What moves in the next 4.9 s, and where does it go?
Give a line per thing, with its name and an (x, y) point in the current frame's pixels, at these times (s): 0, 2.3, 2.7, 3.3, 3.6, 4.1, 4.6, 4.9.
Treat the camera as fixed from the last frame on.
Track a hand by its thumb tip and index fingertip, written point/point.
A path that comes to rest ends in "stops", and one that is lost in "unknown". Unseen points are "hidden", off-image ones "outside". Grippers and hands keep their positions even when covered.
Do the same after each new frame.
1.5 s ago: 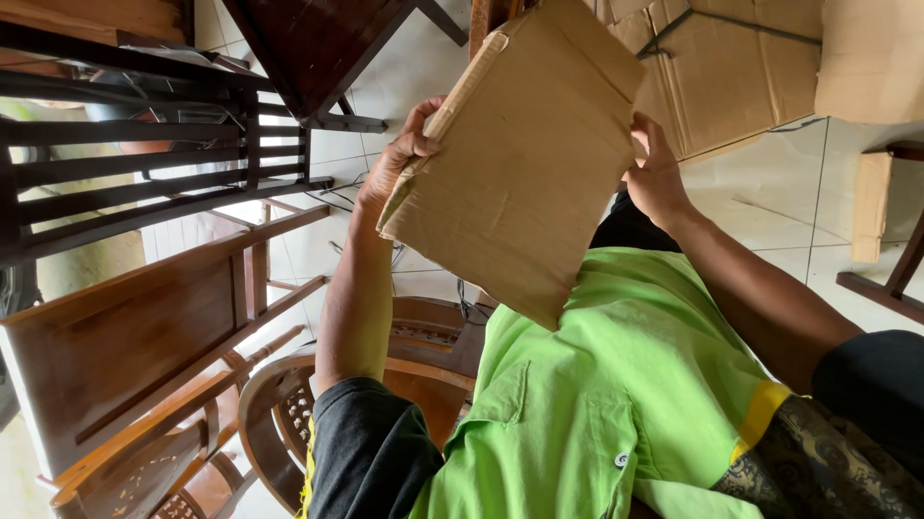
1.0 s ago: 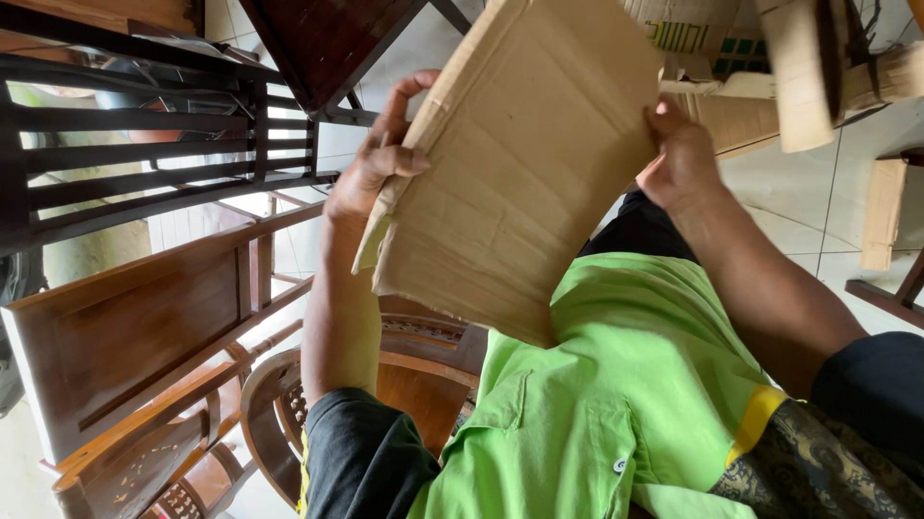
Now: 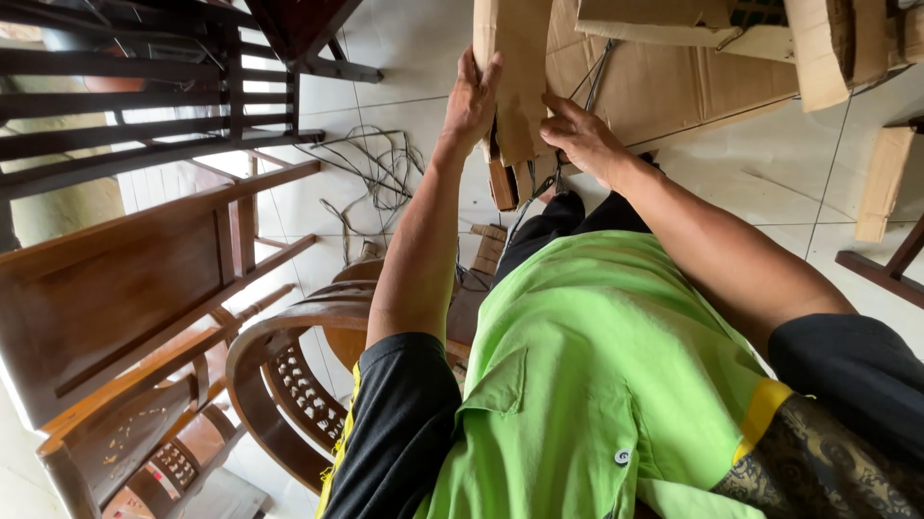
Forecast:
plain brown cardboard sheet: (515, 50) outside outside outside outside outside outside outside
left hand: (499, 55)/(486, 48) (512, 140)/(484, 129) (503, 134)/(443, 120) (525, 11)/outside (520, 9)/outside (523, 4)/outside stops

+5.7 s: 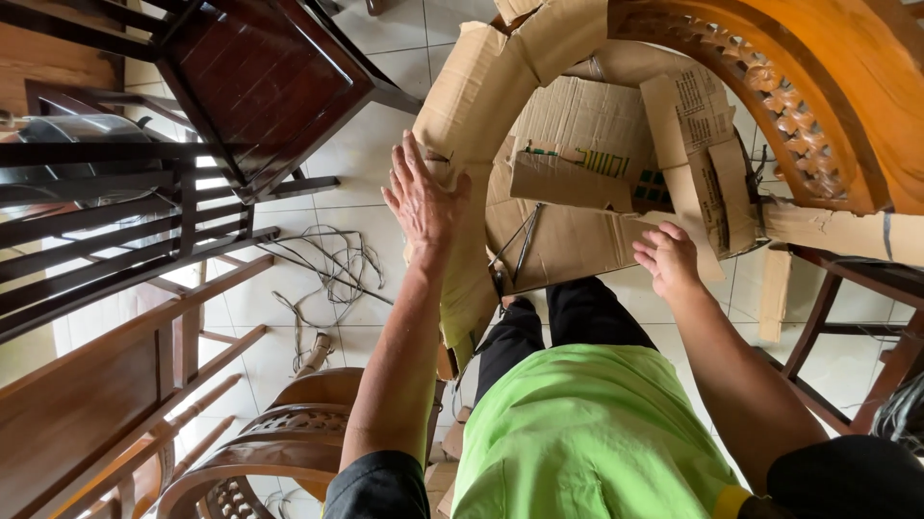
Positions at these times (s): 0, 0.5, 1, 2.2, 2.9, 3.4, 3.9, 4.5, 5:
plain brown cardboard sheet: (474, 115) (478, 80) (476, 78) (486, 97) stops
dark grey plastic tie string: hidden hidden hidden hidden hidden (818, 265) (850, 263) (774, 257) (690, 265)
left hand: (466, 179)/(406, 133) (456, 202)/(394, 161) (454, 218)/(395, 176) (492, 288)/(482, 271) (535, 262)/(522, 249) (593, 303)/(569, 285) (589, 324)/(565, 310) (751, 257)/(763, 257) (672, 272)/(681, 280)
right hand: (652, 230)/(662, 222) (616, 283)/(603, 298) (569, 430)/(555, 431) (671, 400)/(662, 387) (770, 332)/(770, 326) (788, 267)/(787, 258) (843, 281)/(856, 276) (771, 351)/(755, 354) (708, 281)/(692, 261)

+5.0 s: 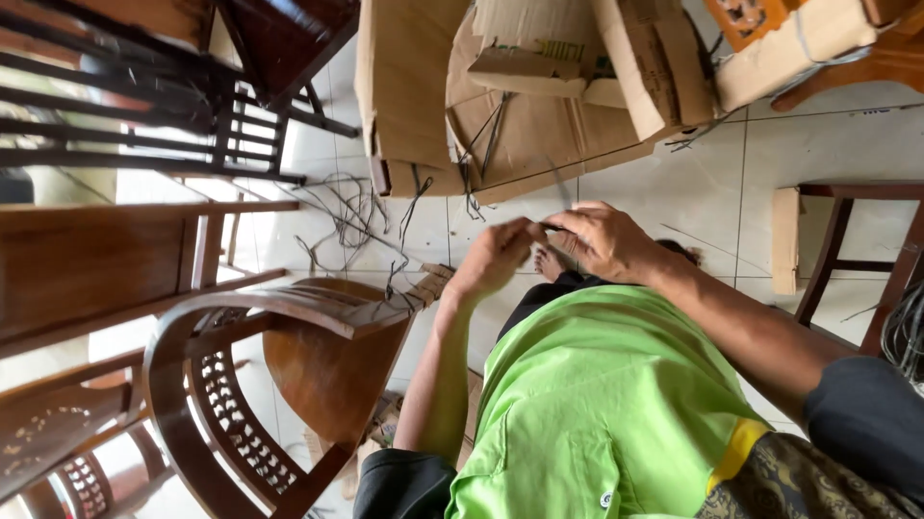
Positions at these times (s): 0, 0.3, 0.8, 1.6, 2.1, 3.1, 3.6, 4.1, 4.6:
plain brown cardboard sheet: (407, 65) (407, 65) (407, 65) (407, 65) (407, 65) (407, 65) (407, 65) (407, 65) outside
dark grey plastic tie string: (546, 226) (467, 169) (490, 159) (475, 106) (489, 85) (546, 123) (537, 124) (509, 107) (485, 53)
left hand: (532, 233)/(544, 243) (464, 183)/(453, 174) (483, 145)/(500, 145) (414, 100)/(427, 98) (442, 61)/(459, 66) (468, 85)/(485, 91) (494, 52)/(522, 53) (460, 56)/(484, 52) outside/(487, 12)
right hand: (554, 238)/(548, 223) (570, 200)/(563, 220) (536, 190)/(534, 194) (565, 93)/(556, 92) (578, 78)/(570, 81) (559, 62)/(557, 75) (556, 70)/(558, 66) (542, 84)/(544, 69) (491, 62)/(497, 43)

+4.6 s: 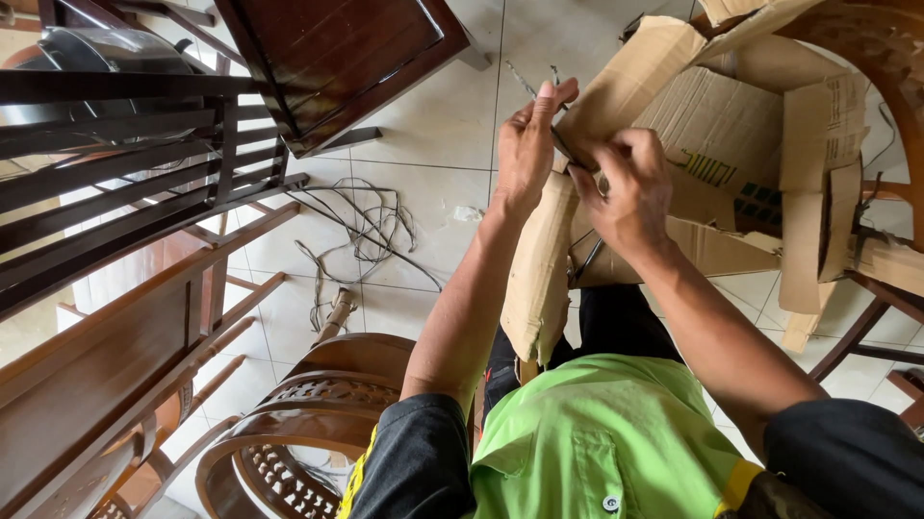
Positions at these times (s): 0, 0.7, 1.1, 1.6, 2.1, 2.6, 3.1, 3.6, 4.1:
plain brown cardboard sheet: (614, 115) (585, 140) (594, 129) stops
dark grey plastic tie string: (570, 156) (568, 120) (560, 114) (563, 123) (560, 121) (560, 123) (565, 120) (571, 131) (580, 132)
left hand: (550, 88)/(576, 87) (561, 99)/(551, 128) (552, 90)/(562, 112) (564, 76)/(569, 110) (563, 71)/(552, 61) (565, 134)/(558, 111) (555, 124)/(548, 137) (535, 126)/(542, 135) (530, 139)/(541, 147)
right hand: (573, 162)/(587, 142) (591, 81)/(588, 63) (571, 79)/(580, 95) (571, 128)/(569, 124) (588, 132)/(570, 137) (579, 118)/(572, 131) (577, 115)/(567, 125) (636, 130)/(612, 135) (639, 129)/(619, 134)

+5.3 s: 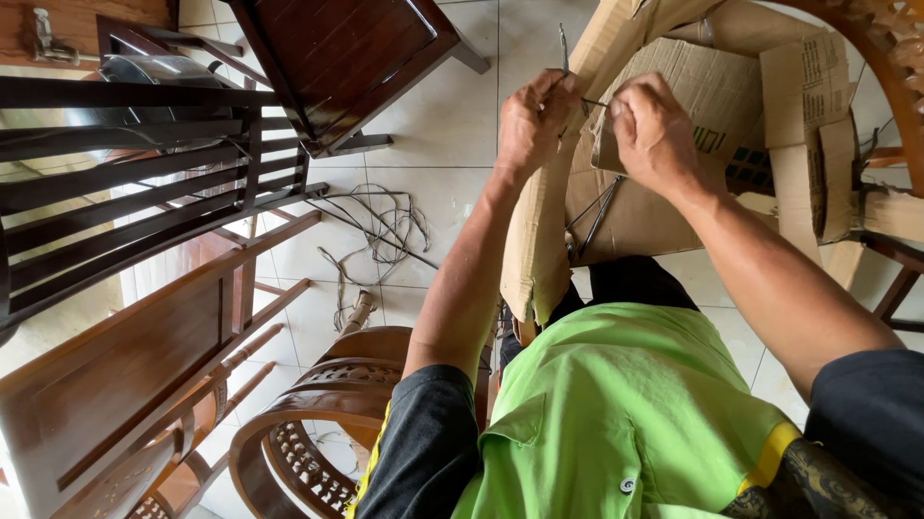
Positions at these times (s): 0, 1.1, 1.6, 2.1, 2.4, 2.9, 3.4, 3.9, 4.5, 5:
dark grey plastic tie string: (585, 99) (579, 91) (575, 84) (575, 88) (575, 88) (580, 91) (581, 90) (578, 88) (565, 113) (565, 113)
left hand: (572, 83)/(574, 97) (572, 83)/(569, 67) (568, 85)/(555, 69) (569, 90)/(550, 70) (570, 91)/(549, 72) (566, 96)/(549, 76) (568, 97)/(552, 74) (569, 94)/(547, 75) (535, 108)/(518, 81) (506, 183)/(473, 155)
right hand: (626, 105)/(619, 113) (581, 91)/(585, 88) (583, 93)/(577, 86) (585, 101)/(579, 99) (583, 84)/(583, 100) (589, 74)/(586, 93) (588, 80)/(579, 97) (583, 82)/(575, 94) (626, 77)/(622, 82) (698, 254)/(695, 259)

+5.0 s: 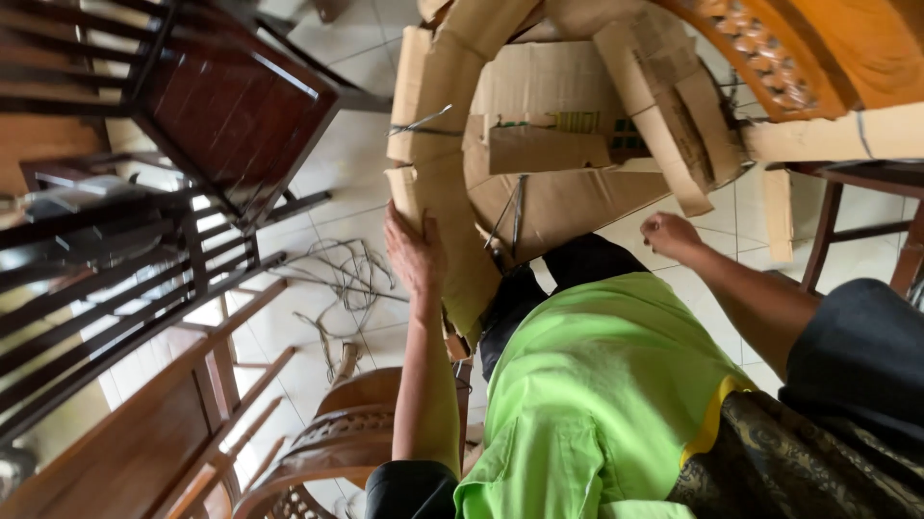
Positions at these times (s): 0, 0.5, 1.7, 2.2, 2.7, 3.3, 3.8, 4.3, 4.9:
creased cardboard sheet with black print: (667, 108) (667, 108) (780, 83) (790, 66) (772, 82) (784, 75) (757, 84) (755, 116) (762, 52)
cardboard piece with green print: (556, 112) (556, 112) (556, 112) (556, 112) (556, 112) (556, 112) (571, 146) (566, 140) (655, 70)
left hand: (429, 213)/(392, 196) (426, 202)/(395, 192) (393, 222)/(368, 225) (389, 215)/(352, 222) (718, 102)/(671, 86) (800, 59)/(733, 64) (578, 169)/(568, 185) (552, 208)/(536, 201) (657, 96)/(641, 99)
right hand: (639, 226)/(639, 232) (687, 222)/(710, 209) (862, 132)/(856, 140) outside outside (850, 121)/(914, 73) (774, 96)/(851, 35) (770, 105)/(812, 108) (811, 76)/(840, 25)

